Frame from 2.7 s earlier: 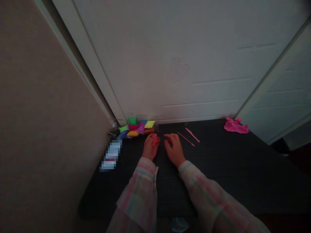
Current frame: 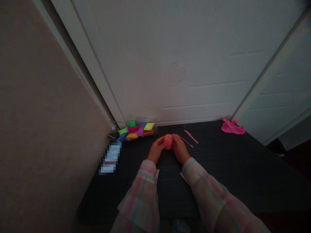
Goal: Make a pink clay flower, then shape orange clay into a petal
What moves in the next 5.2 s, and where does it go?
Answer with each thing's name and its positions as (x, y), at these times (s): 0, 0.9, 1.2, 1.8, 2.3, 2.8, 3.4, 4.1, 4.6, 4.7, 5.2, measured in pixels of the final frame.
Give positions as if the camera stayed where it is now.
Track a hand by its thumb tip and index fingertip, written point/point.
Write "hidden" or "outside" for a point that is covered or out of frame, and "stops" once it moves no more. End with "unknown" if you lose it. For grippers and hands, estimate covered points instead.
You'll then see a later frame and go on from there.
pink plastic clay knife: (191, 136) (191, 136) (191, 136) (191, 134) (171, 141) (171, 143) (172, 145) (171, 145) (169, 143) (170, 145) (172, 146)
left hand: (167, 142)/(167, 137) (166, 141)/(163, 137) (165, 141)/(162, 136) (168, 146)/(166, 140) (167, 145)/(166, 142) (167, 145)/(167, 141) (170, 147)/(168, 143) stops
right hand: (172, 136)/(168, 138) (169, 139)/(170, 137) (177, 135)/(176, 133) (196, 137)/(196, 138) (175, 144)/(175, 145) (174, 147)/(173, 143) (174, 147)/(173, 145) (176, 147)/(175, 146) (173, 146)/(172, 144) (174, 147)/(173, 145) (174, 149)/(174, 149)

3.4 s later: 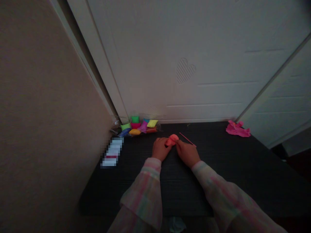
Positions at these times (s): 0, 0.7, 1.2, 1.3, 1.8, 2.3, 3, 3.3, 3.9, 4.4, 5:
pink plastic clay knife: (175, 142) (175, 143) (172, 141) (173, 143) (175, 144) (181, 152) (173, 145) (173, 144) (180, 137) (202, 136) (204, 136)
small orange clay piece: hidden hidden hidden hidden hidden hidden (167, 144) (165, 140) (163, 137) (165, 137) (168, 140)
left hand: (172, 145)/(171, 141) (171, 146)/(170, 141) (171, 146)/(171, 141) (171, 146)/(170, 142) (171, 145)/(170, 142) (170, 145)/(169, 141) (170, 147)/(168, 143) (165, 144)/(165, 136) (164, 142)/(163, 132) (166, 140)/(166, 134) (168, 141)/(169, 141)
right hand: (177, 145)/(175, 143) (178, 145)/(177, 144) (175, 144)/(174, 143) (177, 145)/(176, 143) (177, 147)/(176, 147) (186, 159)/(183, 154) (177, 148)/(177, 145) (177, 148)/(176, 143) (184, 143)/(181, 139) (201, 139)/(201, 137) (190, 139)/(188, 134)

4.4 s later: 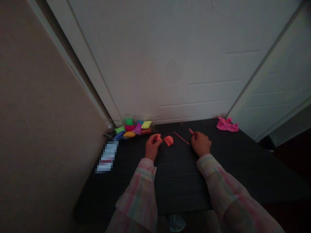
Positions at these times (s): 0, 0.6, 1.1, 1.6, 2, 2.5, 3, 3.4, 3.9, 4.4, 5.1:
small orange clay piece: (159, 138) (162, 140) (169, 143) (177, 146) (174, 148) (173, 145) hidden hidden hidden hidden hidden
left hand: (160, 141)/(160, 135) (162, 141)/(163, 141) (169, 145)/(171, 143) (177, 150)/(179, 149) (177, 149)/(176, 151) (173, 145)/(173, 148) (166, 140)/(167, 142) (166, 142)/(167, 140) (170, 146)/(168, 135) (170, 144)/(170, 137) (168, 141)/(165, 143)
right hand: (194, 137)/(194, 135) (183, 137)/(181, 133) (165, 145)/(161, 141) (180, 134)/(178, 144) (177, 133)/(175, 145) (176, 136)/(173, 144) (169, 139)/(168, 138) (169, 140)/(167, 136) (172, 140)/(169, 133) (174, 140)/(171, 134) (171, 140)/(169, 137)

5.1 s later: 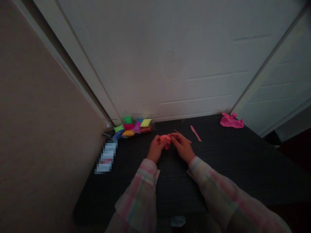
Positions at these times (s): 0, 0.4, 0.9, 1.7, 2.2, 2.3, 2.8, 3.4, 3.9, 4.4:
left hand: (168, 140)/(165, 142) (168, 140)/(168, 137) (167, 139)/(168, 140) (163, 138)/(169, 135) (168, 139)/(170, 138) (167, 139)/(171, 139) (167, 139)/(168, 137) (164, 140)/(165, 135) (162, 138)/(161, 132) (169, 141)/(169, 135)
right hand: (171, 139)/(169, 136) (169, 140)/(167, 142) (168, 142)/(168, 139) (167, 144)/(165, 143) (167, 143)/(168, 141) (168, 142)/(168, 139) (169, 140)/(168, 137) (166, 146)/(167, 137) (173, 141)/(171, 134) (172, 141)/(170, 133)

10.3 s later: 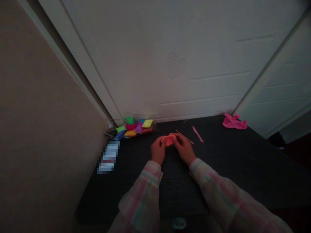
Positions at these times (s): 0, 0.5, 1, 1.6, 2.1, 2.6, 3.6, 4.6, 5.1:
orange clay lump: (169, 140) (169, 140) (168, 142) (168, 140) (168, 140) (164, 139) (172, 120) (165, 110) (174, 117)
left hand: (166, 139)/(168, 137) (167, 139)/(167, 142) (166, 138)/(166, 141) (167, 139)/(168, 137) (163, 137)/(167, 139) (161, 131)/(165, 137) (156, 115)/(163, 114) (169, 120)/(158, 104) (176, 121)/(183, 121)
right hand: (173, 139)/(171, 135) (173, 139)/(170, 138) (171, 141)/(168, 139) (172, 139)/(170, 139) (173, 138)/(171, 137) (168, 135)/(166, 135) (185, 105)/(172, 121) (172, 111)/(165, 110) (177, 112)/(170, 105)

